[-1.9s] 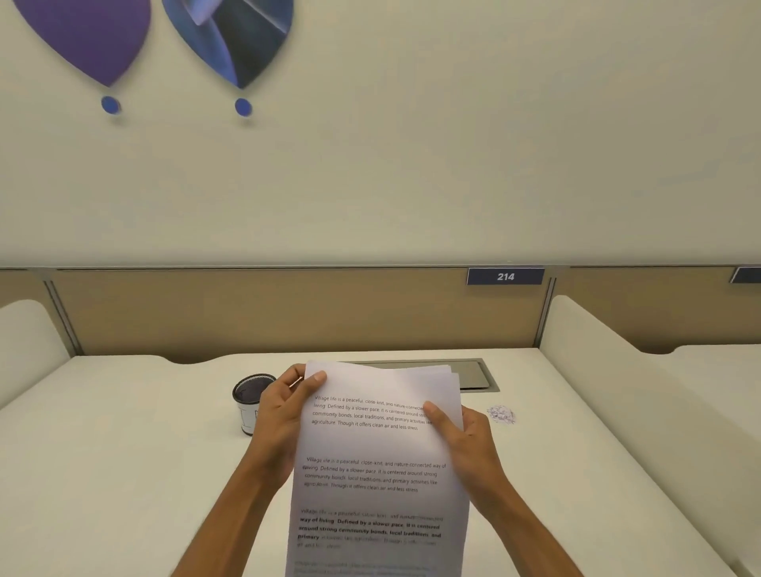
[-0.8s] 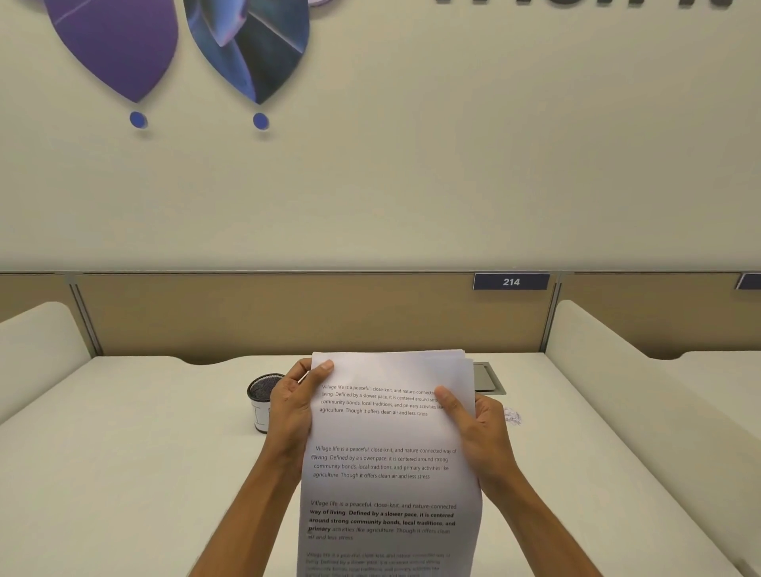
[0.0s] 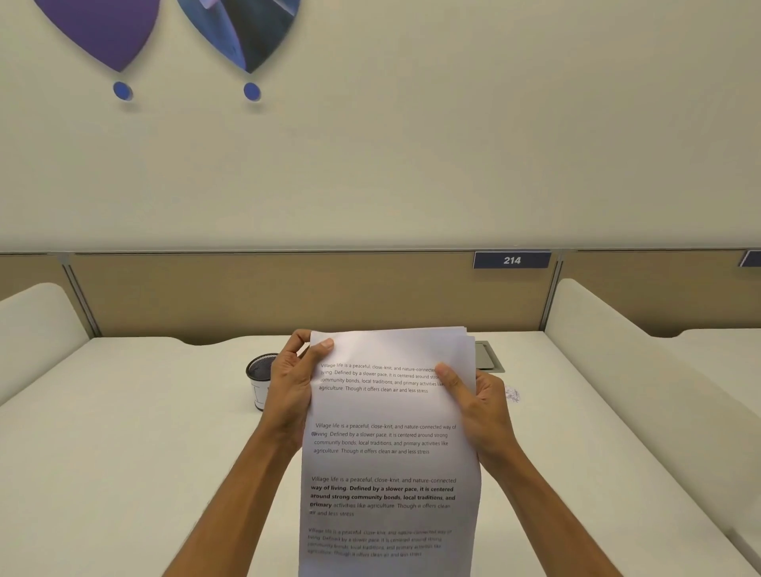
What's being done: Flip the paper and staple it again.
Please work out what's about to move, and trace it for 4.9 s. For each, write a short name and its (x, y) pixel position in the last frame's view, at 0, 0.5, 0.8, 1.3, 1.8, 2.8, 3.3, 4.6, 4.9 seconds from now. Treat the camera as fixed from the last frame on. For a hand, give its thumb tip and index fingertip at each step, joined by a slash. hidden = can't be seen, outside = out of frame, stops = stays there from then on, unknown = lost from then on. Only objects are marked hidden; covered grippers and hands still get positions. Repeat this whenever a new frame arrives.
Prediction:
stack of printed white paper: (390, 452) (393, 452) (396, 450) (401, 446) (384, 457) (394, 433) (392, 431) (382, 431) (386, 449)
left hand: (332, 343)/(322, 338) (332, 342)/(315, 354) (331, 344)/(323, 348) (356, 377)/(357, 362) (384, 381)/(387, 366) (393, 337)/(387, 336) (399, 342)/(393, 339) (358, 387)/(319, 371) (327, 420)/(336, 421)
right hand: (437, 367)/(431, 388) (439, 364)/(435, 384) (440, 364)/(434, 383) (442, 355)/(460, 339) (381, 365)/(386, 358) (427, 349)/(408, 355) (434, 344)/(413, 359) (418, 390)/(411, 389) (425, 404)/(420, 400)

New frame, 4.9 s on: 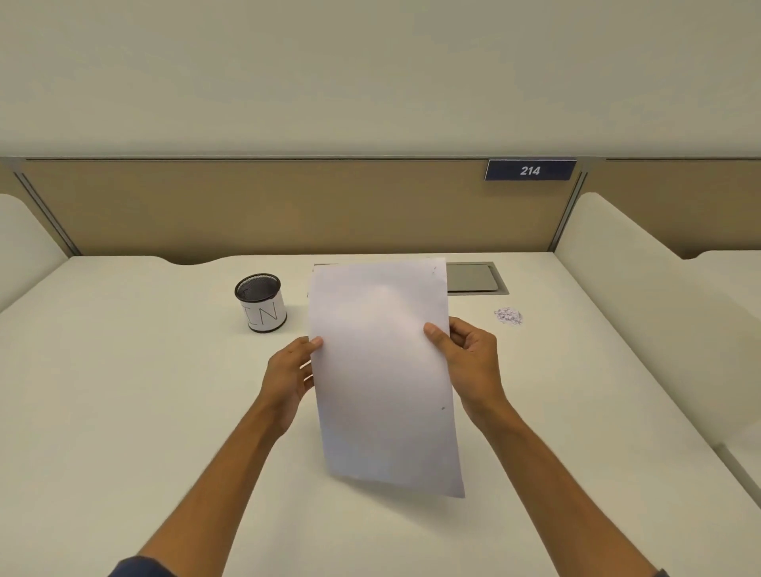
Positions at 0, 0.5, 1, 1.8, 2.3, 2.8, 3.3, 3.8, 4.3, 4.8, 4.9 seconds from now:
stack of printed white paper: (384, 374) (371, 413) (352, 429) stops
small silver and yellow stapler: hidden (388, 312) (388, 312) (389, 322) (412, 320) (422, 349) (419, 354) (419, 355) (420, 359) (412, 357) (411, 357)
left hand: (321, 344)/(330, 345) (321, 383)/(319, 384) (327, 385)/(305, 369) (384, 394)/(362, 364) (405, 374)/(392, 346) (403, 383)/(392, 351) stops
right hand: (428, 329)/(422, 324) (410, 369)/(418, 361) (412, 360)/(419, 359) (399, 319)/(387, 320) (414, 321)/(411, 322) (414, 356)/(418, 358) (411, 357)/(416, 360) (413, 365)/(418, 356) (417, 355)/(417, 366) (416, 370)/(419, 367) (417, 370)/(421, 367)

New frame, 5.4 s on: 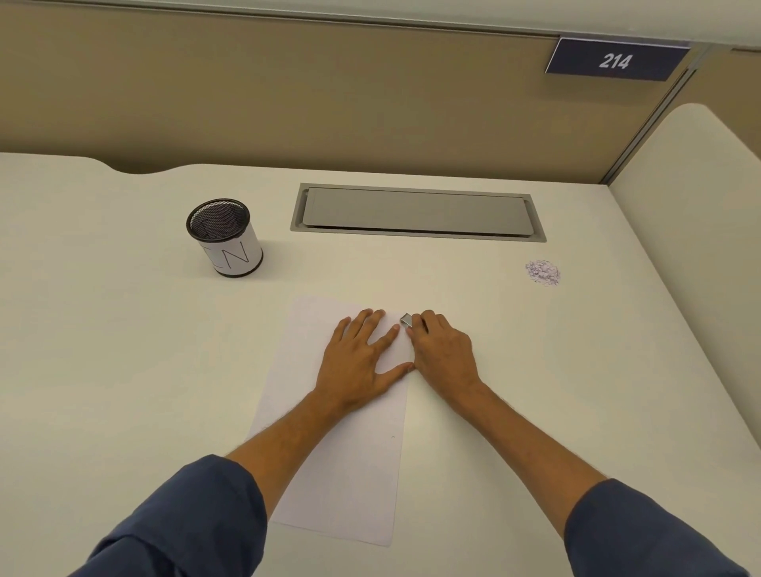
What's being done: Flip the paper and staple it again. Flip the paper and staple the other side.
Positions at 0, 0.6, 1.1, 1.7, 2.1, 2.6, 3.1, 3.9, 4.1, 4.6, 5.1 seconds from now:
stack of printed white paper: (339, 410) (339, 410) (339, 410) (339, 410) (339, 410) (339, 410) (339, 410) (339, 410) (324, 416) (332, 373) (318, 391)
small silver and yellow stapler: (414, 327) (425, 328) (428, 330) (422, 323) (432, 328) (411, 274) (383, 259) (391, 272) stops
left hand: (408, 359)/(393, 327) (406, 362)/(392, 325) (407, 361)/(393, 324) (408, 362)/(394, 325) (407, 362)/(392, 325) (406, 361)/(393, 323) (406, 360)/(391, 325) (414, 373)/(382, 328) (415, 380)/(366, 323) (308, 346)/(331, 343) (257, 338)/(252, 321)
right hand: (419, 338)/(424, 336) (413, 316)/(431, 335) (418, 321)/(425, 331) (413, 316)/(429, 341) (417, 313)/(421, 324) (407, 263)/(406, 258) (380, 254)/(398, 250) (397, 330)/(407, 319) (388, 325)/(402, 311) (400, 323)/(400, 285) (421, 338)/(413, 330)

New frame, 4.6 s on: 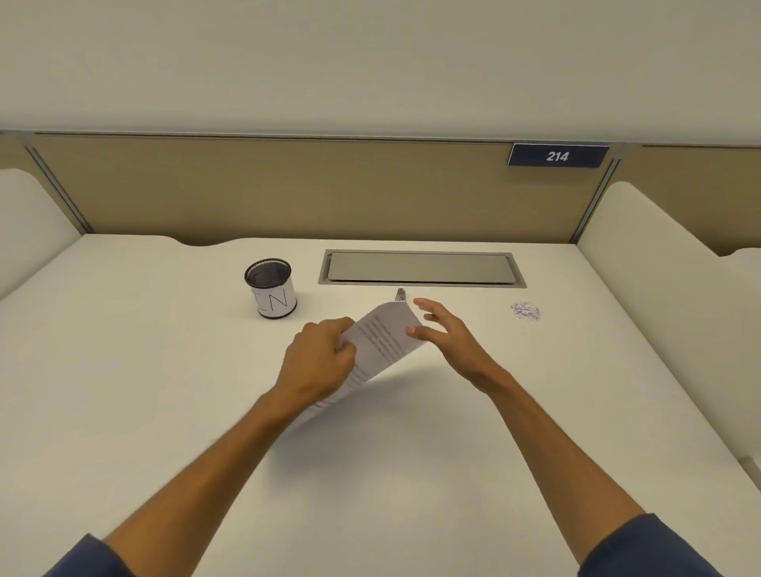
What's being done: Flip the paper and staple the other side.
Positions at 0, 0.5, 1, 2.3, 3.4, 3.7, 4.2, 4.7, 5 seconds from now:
stack of printed white paper: (360, 357) (350, 370) (363, 404) (369, 399) stops
small silver and yellow stapler: (401, 296) (401, 296) (401, 296) (395, 296) (444, 353) (433, 353) (426, 351) (433, 350) (432, 348)
left hand: (344, 339)/(358, 343) (305, 341)/(300, 333) (300, 367)/(296, 356) (397, 376)/(389, 347) (407, 378)/(390, 354) (420, 373)/(407, 343) (419, 374)/(409, 342) (420, 374)/(410, 344) (420, 375)/(409, 352)
right hand: (407, 328)/(406, 306) (423, 340)/(417, 338) (430, 385)/(429, 383) (384, 302)/(406, 302) (442, 357)/(445, 370) (436, 356)/(438, 355) (437, 359)/(442, 359) (431, 351)/(444, 366) (432, 350)/(443, 366)

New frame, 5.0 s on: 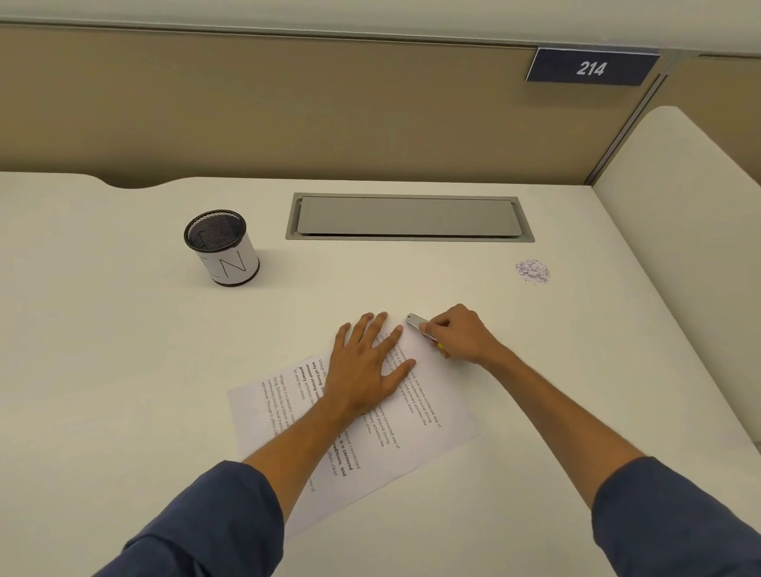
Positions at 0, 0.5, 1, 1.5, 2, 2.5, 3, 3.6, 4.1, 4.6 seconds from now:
stack of printed white paper: (350, 415) (350, 415) (350, 415) (350, 415) (350, 415) (350, 415) (350, 415) (357, 438) (364, 445) (362, 454)
small silver and yellow stapler: (426, 330) (436, 333) (418, 294) (381, 274) (387, 275) stops
left hand: (410, 359)/(397, 326) (411, 358)/(395, 323) (410, 358)/(394, 325) (411, 357)/(393, 322) (410, 358)/(394, 325) (411, 359)/(393, 325) (400, 326)/(395, 315) (404, 309)/(407, 316) (408, 300)/(411, 309) (414, 297)/(411, 303)
right hand: (425, 325)/(437, 345) (437, 315)/(430, 336) (411, 285)/(417, 282) (374, 272)/(394, 265) (412, 282)/(410, 282) (405, 314)/(405, 315) (417, 327)/(417, 328) (416, 306)/(415, 317) stops

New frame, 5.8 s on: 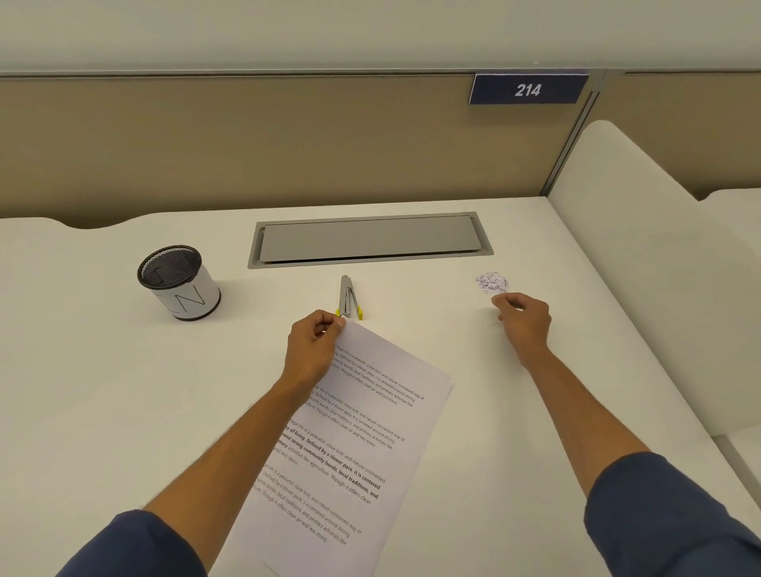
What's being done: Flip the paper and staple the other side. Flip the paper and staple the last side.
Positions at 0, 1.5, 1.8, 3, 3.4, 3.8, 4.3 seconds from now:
stack of printed white paper: (331, 452) (341, 441) (337, 426) (316, 398) (318, 398) (319, 411) (324, 438)
left hand: (339, 318)/(344, 327) (306, 303)/(313, 314) (260, 288)/(268, 297) (259, 365)/(275, 355) (261, 369)/(278, 360) (272, 353)/(282, 350) (269, 351)/(284, 358)
right hand: (498, 300)/(495, 301) (439, 368)/(440, 345) (382, 396)/(379, 379) (360, 372)/(356, 364) (362, 375)/(356, 368) (365, 370)/(362, 369) (359, 401)/(356, 401)

